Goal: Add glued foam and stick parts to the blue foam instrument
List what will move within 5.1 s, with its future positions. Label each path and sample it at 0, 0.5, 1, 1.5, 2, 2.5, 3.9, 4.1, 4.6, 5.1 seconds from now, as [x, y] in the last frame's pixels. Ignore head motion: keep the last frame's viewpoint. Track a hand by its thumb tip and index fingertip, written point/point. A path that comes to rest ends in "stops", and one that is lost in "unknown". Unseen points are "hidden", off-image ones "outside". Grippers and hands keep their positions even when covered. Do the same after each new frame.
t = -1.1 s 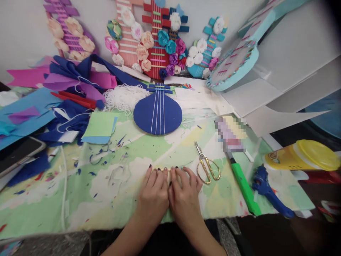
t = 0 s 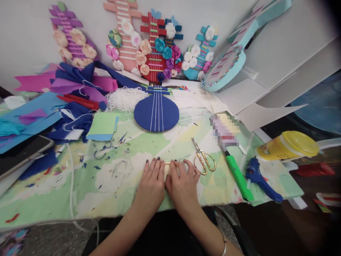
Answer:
pale yellow paper sheet: [167, 170] [167, 170] [167, 171] [171, 175] [170, 175] [170, 175] [170, 176] [173, 172] [170, 139] [165, 128]
left hand: [162, 176]/[164, 162] [162, 176]/[164, 163] [161, 177]/[164, 163] [160, 174]/[165, 162] [159, 175]/[166, 161] [160, 175]/[170, 163] [164, 164]/[170, 165] [162, 165]/[165, 162] [165, 140]/[162, 136] [162, 122]/[159, 125]
right hand: [171, 173]/[170, 163] [171, 172]/[170, 163] [170, 173]/[170, 164] [184, 174]/[179, 163] [196, 172]/[185, 164] [178, 174]/[173, 163] [201, 173]/[204, 184] [196, 163]/[193, 173] [169, 139]/[167, 138] [169, 127]/[163, 124]

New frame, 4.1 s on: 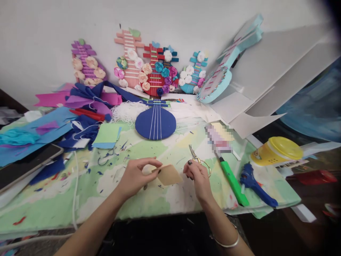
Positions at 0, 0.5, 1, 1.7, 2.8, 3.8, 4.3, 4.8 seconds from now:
pale yellow paper sheet: [168, 175] [165, 144] [161, 135] [161, 140] [167, 133] [172, 130] [167, 135] [162, 139]
left hand: [158, 168]/[161, 166] [161, 145]/[158, 142] [159, 131]/[156, 133] [159, 135]/[157, 138] [160, 135]/[159, 140] [164, 137]/[162, 140] [154, 130]/[152, 136] [155, 131]/[153, 134]
right hand: [189, 166]/[187, 175] [164, 145]/[163, 144] [165, 134]/[159, 132] [164, 141]/[161, 137] [171, 132]/[170, 137] [176, 130]/[174, 134] [170, 132]/[170, 137] [165, 137]/[164, 141]

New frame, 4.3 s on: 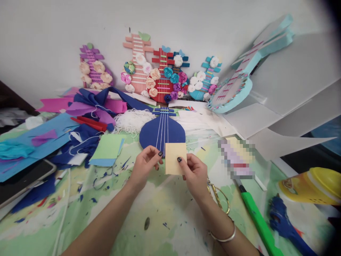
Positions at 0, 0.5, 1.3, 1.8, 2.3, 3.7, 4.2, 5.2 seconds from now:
pale yellow paper sheet: [176, 159] [170, 165] [169, 151] [172, 154] [171, 155] [173, 159] [171, 156] [167, 152]
small yellow sticky note: [240, 149] [240, 149] [240, 149] [240, 149] [240, 149] [231, 139] [225, 129] [197, 127]
left hand: [161, 152]/[158, 159] [161, 155]/[158, 158] [157, 150]/[156, 148] [165, 157]/[163, 156] [165, 158]/[163, 156] [170, 161]/[171, 161] [166, 156]/[169, 157] [165, 153]/[162, 154]
right hand: [181, 157]/[180, 160] [175, 163]/[173, 166] [164, 173]/[168, 166] [168, 168]/[167, 172] [167, 170]/[167, 175] [233, 141]/[235, 141] [238, 138]/[236, 139] [193, 157]/[189, 163]

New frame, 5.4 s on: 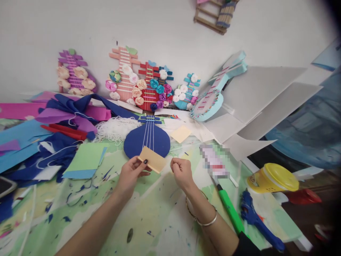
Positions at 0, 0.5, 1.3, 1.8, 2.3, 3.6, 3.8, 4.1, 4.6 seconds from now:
left hand: [150, 160]/[148, 161] [150, 160]/[147, 157] [149, 160]/[147, 158] [148, 160]/[146, 157] [148, 159]/[146, 158] [155, 169]/[153, 166] [157, 173]/[156, 170] [153, 168]/[151, 161] [153, 166]/[154, 160]
right hand: [176, 166]/[175, 172] [171, 167]/[167, 170] [167, 163]/[161, 167] [172, 162]/[172, 169] [167, 165]/[166, 168] [156, 173]/[158, 180] [157, 178]/[159, 182] [183, 198]/[184, 200] [200, 206]/[197, 193]

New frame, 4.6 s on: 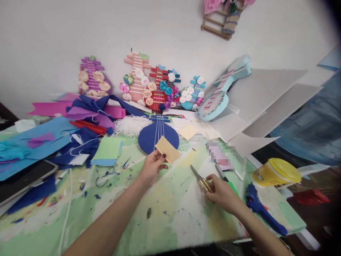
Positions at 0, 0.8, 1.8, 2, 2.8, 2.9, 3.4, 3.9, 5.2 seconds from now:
pale yellow paper sheet: [168, 150] [173, 153] [176, 156] [177, 157] [179, 157] [178, 158] [179, 158] [179, 157] [183, 160]
gold scissors: [203, 183] [187, 185] [187, 185] [186, 184] [185, 184] [185, 184] [186, 183] [184, 181] [183, 179]
left hand: [169, 154]/[168, 151] [172, 158]/[168, 158] [174, 162]/[170, 160] [175, 162]/[170, 157] [176, 163]/[171, 157] [177, 164]/[172, 158] [177, 164]/[173, 158] [176, 163]/[173, 156] [178, 166]/[171, 148]
right hand: [208, 193]/[205, 182] [182, 194]/[181, 187] [187, 195]/[185, 198] [186, 195]/[184, 196] [185, 193]/[180, 193] [185, 192]/[180, 193] [183, 190]/[178, 191] [182, 188]/[176, 189] [180, 183]/[178, 187]

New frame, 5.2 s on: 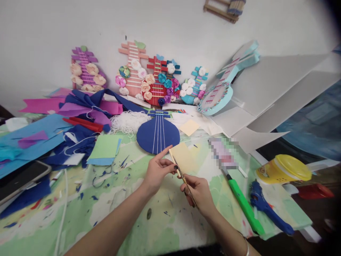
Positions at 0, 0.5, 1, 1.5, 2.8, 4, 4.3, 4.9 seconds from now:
pale yellow paper sheet: [184, 159] [186, 160] [187, 162] [188, 165] [190, 169] stops
gold scissors: [185, 182] [185, 181] [185, 182] [185, 182] [186, 180] [196, 185] [195, 193] [193, 195]
left hand: [179, 166]/[171, 146] [181, 168]/[173, 147] [181, 168]/[173, 147] [182, 170]/[171, 147] [185, 175]/[178, 152] [180, 164]/[178, 158] [178, 163]/[175, 160] [178, 164]/[175, 162]
right hand: [181, 183]/[179, 188] [180, 182]/[182, 189] [180, 180]/[181, 187] [181, 181]/[179, 186] [179, 178]/[180, 186] [189, 189]/[190, 179] [187, 200]/[189, 188] [187, 199]/[184, 197]

